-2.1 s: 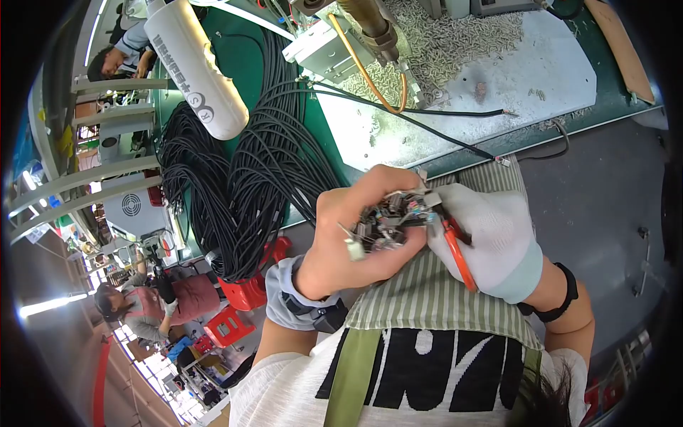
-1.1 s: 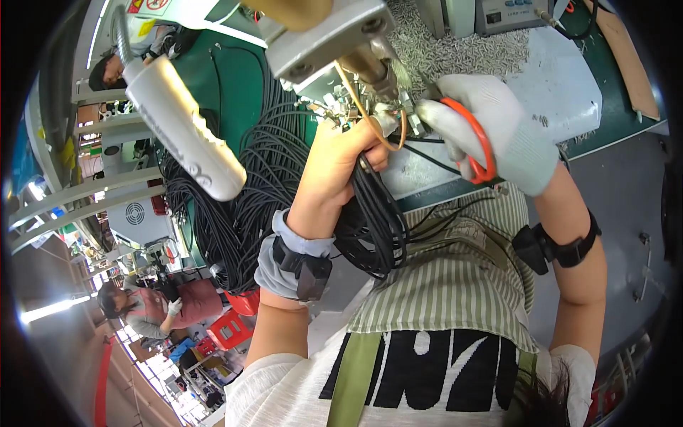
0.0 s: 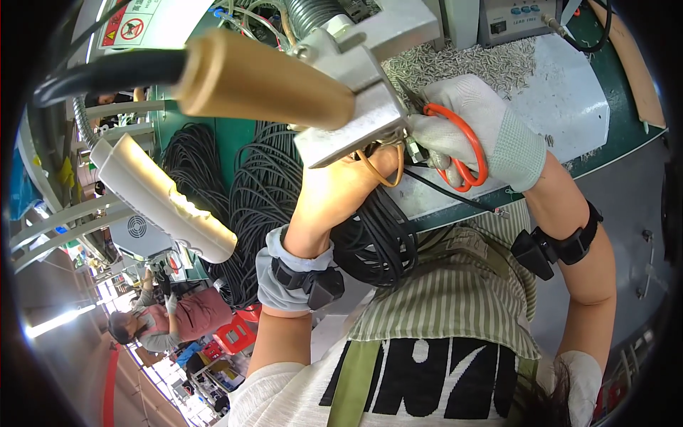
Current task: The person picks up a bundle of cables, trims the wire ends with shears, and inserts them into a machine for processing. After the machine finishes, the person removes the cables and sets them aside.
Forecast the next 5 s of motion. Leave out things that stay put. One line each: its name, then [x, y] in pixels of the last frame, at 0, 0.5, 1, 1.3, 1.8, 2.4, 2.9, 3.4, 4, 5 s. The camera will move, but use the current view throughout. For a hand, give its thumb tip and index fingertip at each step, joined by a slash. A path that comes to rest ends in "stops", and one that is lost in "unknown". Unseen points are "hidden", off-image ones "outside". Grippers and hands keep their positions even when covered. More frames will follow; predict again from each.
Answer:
bundle of black cables with metal connectors: [379, 219] [346, 240] [358, 273] [370, 274] [391, 274] [387, 288] [380, 269] [360, 264] [377, 221] [373, 234]
orange-handled shears: [446, 130] [549, 232] [465, 297] [421, 292] [481, 282] [456, 307] [449, 298] [500, 248] [445, 135] [458, 151]
left hand: [400, 150]/[390, 138] [320, 179]/[330, 181] [337, 228]/[348, 214] [367, 234]/[369, 209] [429, 277]/[423, 250] [414, 277]/[407, 259] [424, 270]/[412, 255] [367, 199]/[370, 193] [386, 147]/[387, 153] [389, 169]/[385, 162]
right hand: [412, 127]/[435, 144] [535, 204]/[538, 198] [446, 297]/[446, 274] [389, 279]/[402, 261] [447, 273]/[462, 271] [440, 291]/[447, 284] [452, 269]/[457, 260] [473, 231]/[484, 242] [415, 130]/[433, 148] [433, 145]/[449, 165]

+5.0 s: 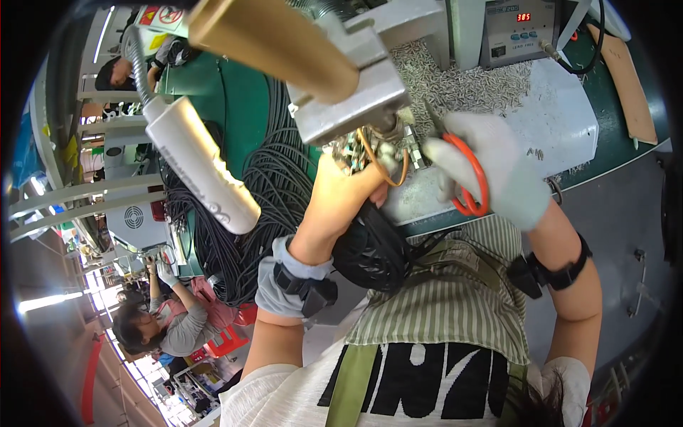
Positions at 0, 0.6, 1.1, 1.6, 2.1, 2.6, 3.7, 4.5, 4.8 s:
bundle of black cables with metal connectors: [374, 233] [378, 263] [366, 272] [384, 271] [376, 268] [389, 268] [380, 267] [372, 244] [383, 220]
orange-handled shears: [457, 158] [477, 303] [466, 288] [449, 260] [465, 276] [483, 282] [449, 296] [478, 206] [449, 146]
left hand: [392, 173]/[389, 167] [402, 287]/[404, 268] [401, 256]/[403, 249] [411, 293]/[411, 272] [408, 278]/[408, 250] [424, 287]/[428, 273] [418, 269]/[413, 253] [377, 183]/[376, 174] [388, 152]/[385, 144]
right hand: [434, 151]/[448, 171] [444, 318]/[475, 325] [436, 279]/[460, 276] [441, 253]/[445, 242] [452, 261]/[460, 257] [453, 282]/[453, 272] [437, 290]/[436, 273] [457, 186]/[469, 194] [420, 135]/[438, 154]

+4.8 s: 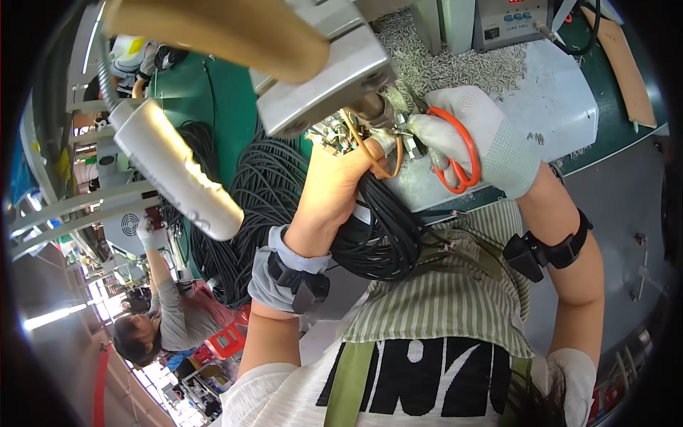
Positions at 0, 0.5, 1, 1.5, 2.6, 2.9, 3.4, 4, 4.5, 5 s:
bundle of black cables with metal connectors: [379, 213] [385, 213] [383, 212] [382, 213] [381, 244] [381, 249] [394, 259] [392, 244] [404, 282] [385, 263]
orange-handled shears: [444, 133] [442, 130] [441, 128] [442, 129] [429, 263] [419, 257] [476, 278] [474, 257] [464, 302] [461, 303]
left hand: [381, 142]/[377, 134] [383, 143]/[377, 140] [399, 155]/[385, 145] [385, 144]/[378, 143] [395, 194]/[394, 189] [408, 192]/[404, 187] [430, 248]/[431, 220] [431, 247]/[423, 229] [430, 280]/[439, 261] [427, 267]/[417, 239]
right hand: [414, 123]/[433, 142] [408, 123]/[430, 139] [408, 144]/[426, 135] [408, 123]/[422, 136] [420, 250]/[407, 240] [416, 254]/[409, 244] [466, 258]/[469, 247] [476, 251]/[473, 230] [441, 277]/[448, 264] [436, 288]/[442, 274]

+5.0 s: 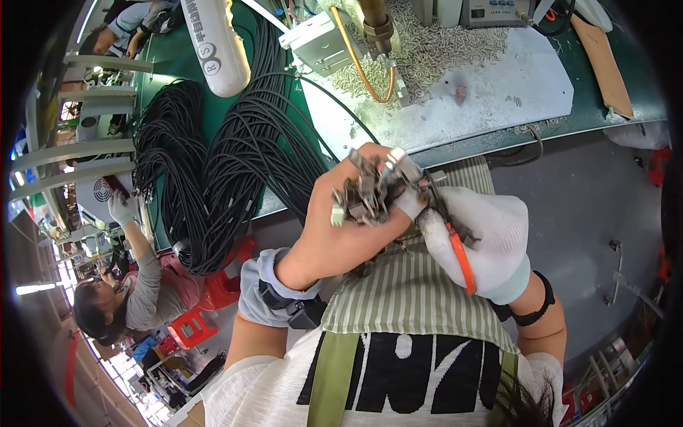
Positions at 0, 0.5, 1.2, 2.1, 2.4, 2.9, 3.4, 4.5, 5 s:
bundle of black cables with metal connectors: [371, 194] [374, 181] [362, 155] [368, 156] [367, 161] [344, 197] [335, 193] [377, 196] [424, 191]
orange-handled shears: [454, 237] [459, 223] [435, 82] [430, 81] [432, 82] [497, 198] [421, 141] [473, 183] [525, 208]
left hand: [415, 202]/[406, 168] [414, 185]/[402, 175] [376, 96]/[372, 88] [378, 91]/[374, 77] [378, 92]/[375, 86] [354, 148]/[361, 137] [359, 169]/[367, 155] [404, 206]/[412, 182] [448, 208]/[453, 170]
right hand: [426, 221]/[432, 205] [433, 213]/[431, 212] [404, 69]/[421, 94] [401, 78]/[413, 93] [399, 78]/[415, 92] [491, 185]/[503, 185] [401, 118]/[400, 148] [451, 141]/[447, 144] [520, 179]/[508, 184]

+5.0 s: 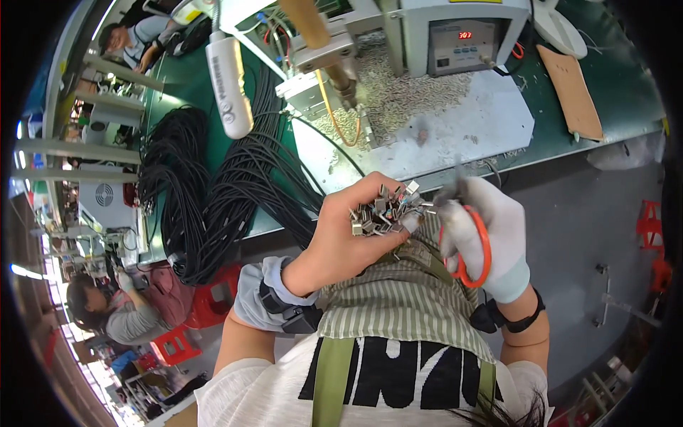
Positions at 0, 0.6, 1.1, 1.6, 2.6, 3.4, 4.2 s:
bundle of black cables with metal connectors: [382, 216] [378, 211] [344, 209] [357, 212] [330, 212] [344, 182] [340, 184]
orange-handled shears: [465, 226] [450, 214] [423, 217] [418, 249] [436, 188] [394, 124] [395, 125]
left hand: [404, 230]/[406, 199] [391, 214]/[394, 189] [382, 224]/[379, 204] [393, 215]/[382, 201] [346, 163]/[345, 165] [353, 133]/[351, 137] [354, 142]/[352, 131]
right hand: [458, 202]/[451, 208] [424, 205]/[431, 221] [401, 222]/[402, 209] [412, 238]/[414, 219] [416, 173]/[420, 187] [369, 123]/[388, 134] [369, 118]/[383, 135]

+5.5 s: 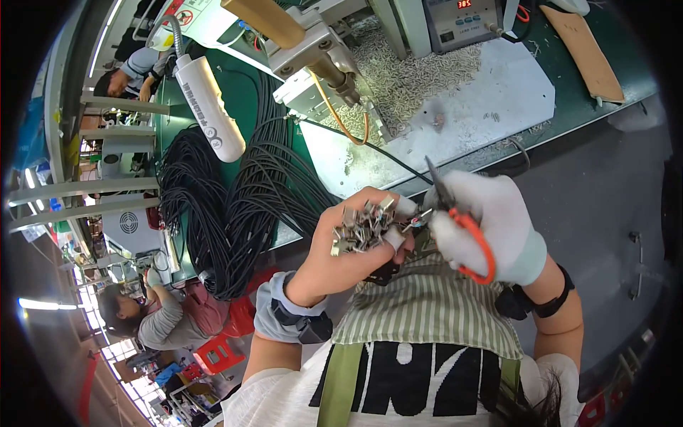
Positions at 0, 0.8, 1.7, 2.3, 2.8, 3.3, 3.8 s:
bundle of black cables with metal connectors: [368, 230] [370, 234] [378, 241] [387, 237] [360, 196] [364, 182] [364, 185]
orange-handled shears: [461, 222] [458, 232] [445, 257] [443, 253] [437, 150] [406, 117] [406, 115]
left hand: [396, 243]/[399, 212] [410, 244]/[401, 224] [408, 228]/[399, 206] [413, 226]/[405, 212] [351, 143]/[354, 139] [369, 131]/[360, 122] [369, 132]/[363, 117]
right hand: [438, 226]/[439, 221] [438, 229]/[430, 224] [431, 250]/[440, 241] [436, 233]/[445, 227] [415, 138]/[431, 145] [380, 116]/[400, 123] [380, 113]/[397, 124]

